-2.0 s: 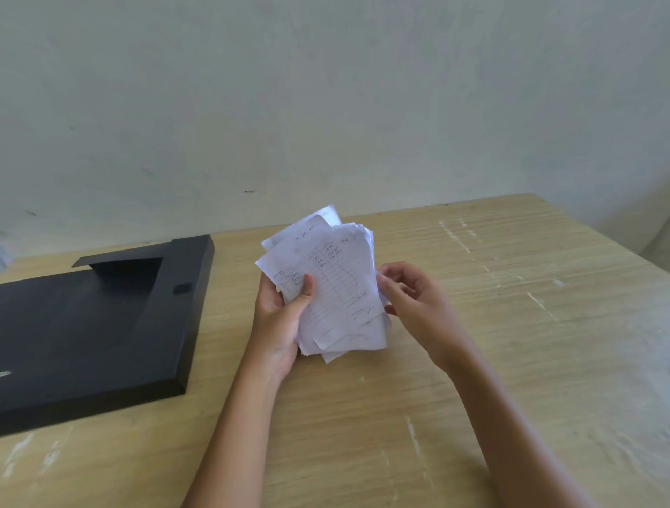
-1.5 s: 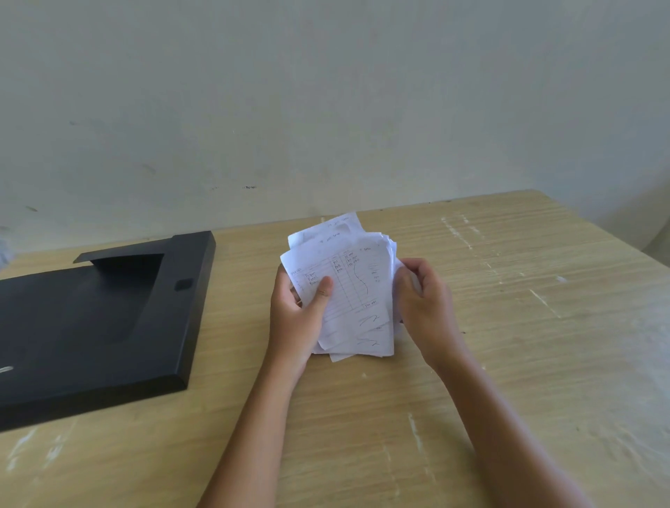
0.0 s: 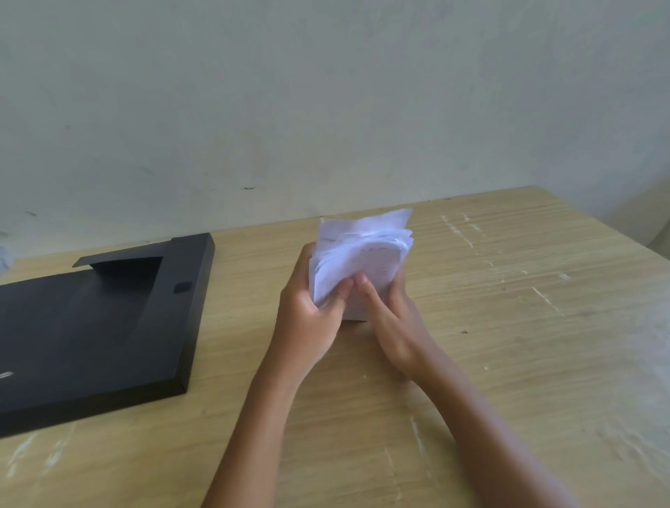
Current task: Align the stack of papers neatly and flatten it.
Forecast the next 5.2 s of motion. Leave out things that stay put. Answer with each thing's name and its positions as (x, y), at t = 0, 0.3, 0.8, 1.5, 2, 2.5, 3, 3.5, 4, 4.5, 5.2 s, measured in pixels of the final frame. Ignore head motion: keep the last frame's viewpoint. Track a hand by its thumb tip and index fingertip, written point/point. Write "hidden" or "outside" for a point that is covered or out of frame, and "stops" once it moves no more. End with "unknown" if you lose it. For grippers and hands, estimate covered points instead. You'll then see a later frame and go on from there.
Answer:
stack of white paper receipts: (359, 262) (344, 272) (333, 268) (343, 266) (354, 272) (351, 271) (340, 293) (342, 289) (344, 273) (347, 277) (353, 274)
left hand: (350, 277)/(339, 251) (340, 289)/(329, 273) (325, 285)/(306, 269) (323, 297)/(324, 281) (326, 273)/(306, 240) (311, 283)/(305, 256) (308, 292)/(295, 275) (303, 264)/(300, 284) (315, 266)/(282, 233) (319, 288)/(297, 257) (325, 281)/(313, 284)
right hand: (356, 276)/(362, 261) (355, 281)/(365, 271) (357, 287)/(354, 274) (351, 300)/(361, 274) (391, 256)/(388, 265) (383, 287)/(389, 244) (361, 285)/(368, 284) (372, 264)/(368, 257) (360, 275)/(378, 249) (361, 279)/(384, 251) (356, 293)/(384, 259)

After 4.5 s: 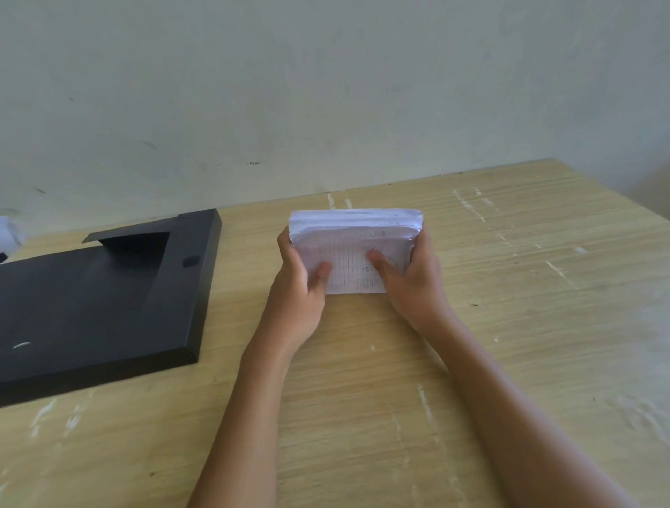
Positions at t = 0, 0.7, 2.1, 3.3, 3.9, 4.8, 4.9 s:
stack of white paper receipts: (355, 249) (361, 246) (349, 252) (359, 254) (348, 244) stops
left hand: (326, 261)/(304, 229) (332, 253)/(320, 257) (333, 251)/(287, 236) (360, 236)/(357, 229) (328, 248)/(312, 226) (326, 260)/(322, 257) (327, 260)/(323, 262)
right hand: (369, 251)/(393, 223) (364, 265)/(393, 230) (368, 260)/(377, 260) (367, 250)/(374, 246) (372, 235)/(372, 239) (358, 260)/(361, 243) (360, 260)/(362, 244)

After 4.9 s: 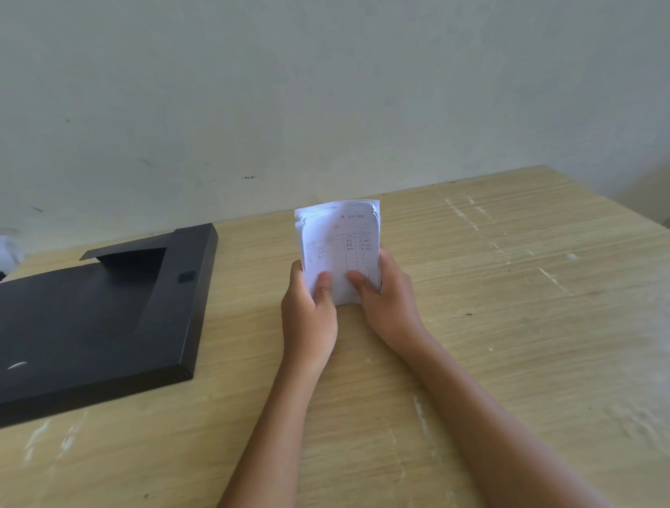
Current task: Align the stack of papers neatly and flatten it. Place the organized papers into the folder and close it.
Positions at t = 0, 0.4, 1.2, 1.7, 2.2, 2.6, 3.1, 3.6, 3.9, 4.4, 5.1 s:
stack of white paper receipts: (340, 251) (325, 261) (64, 320) (99, 280) (130, 301) (143, 301) stops
black box folder: (109, 312) (109, 312) (109, 312) (109, 312) (109, 312) (109, 312) (109, 312) (109, 312) (109, 312) (78, 336) (103, 325)
left hand: (321, 273)/(318, 275) (301, 274)/(307, 281) outside/(26, 330) (57, 298)/(73, 287) (89, 318)/(77, 320) (110, 312)/(103, 319) (99, 332)/(114, 334) outside outside outside outside
right hand: (354, 272)/(356, 256) (356, 255)/(343, 269) (151, 357)/(157, 326) (149, 370)/(150, 333) (157, 368)/(157, 332) (151, 367)/(154, 330) (149, 368)/(151, 330) (34, 412)/(60, 370) (25, 416)/(37, 379) (31, 418)/(37, 378) (65, 197)/(69, 225)

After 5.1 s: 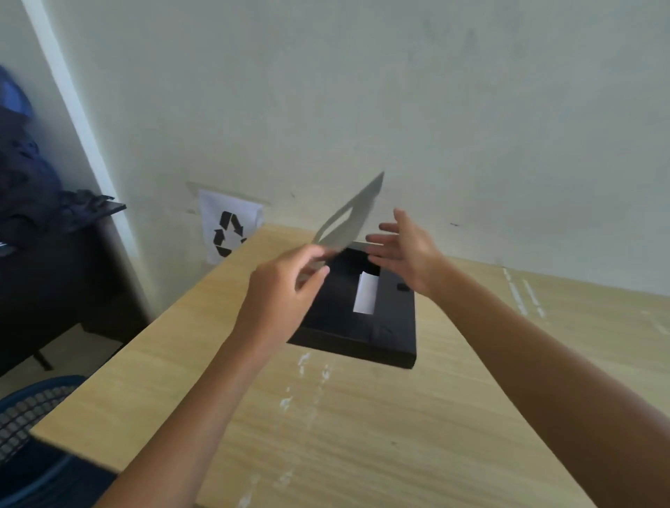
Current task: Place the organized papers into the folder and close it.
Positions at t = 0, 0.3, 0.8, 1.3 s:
black box folder: (354, 302) (354, 294) (356, 301) (423, 310)
left hand: (324, 268)/(329, 251) (373, 317)/(380, 305) (360, 364)/(356, 313) (439, 364)/(439, 326)
right hand: (393, 213)/(375, 229) (397, 260)/(405, 266) (408, 299)/(410, 295) (459, 357)/(464, 330)

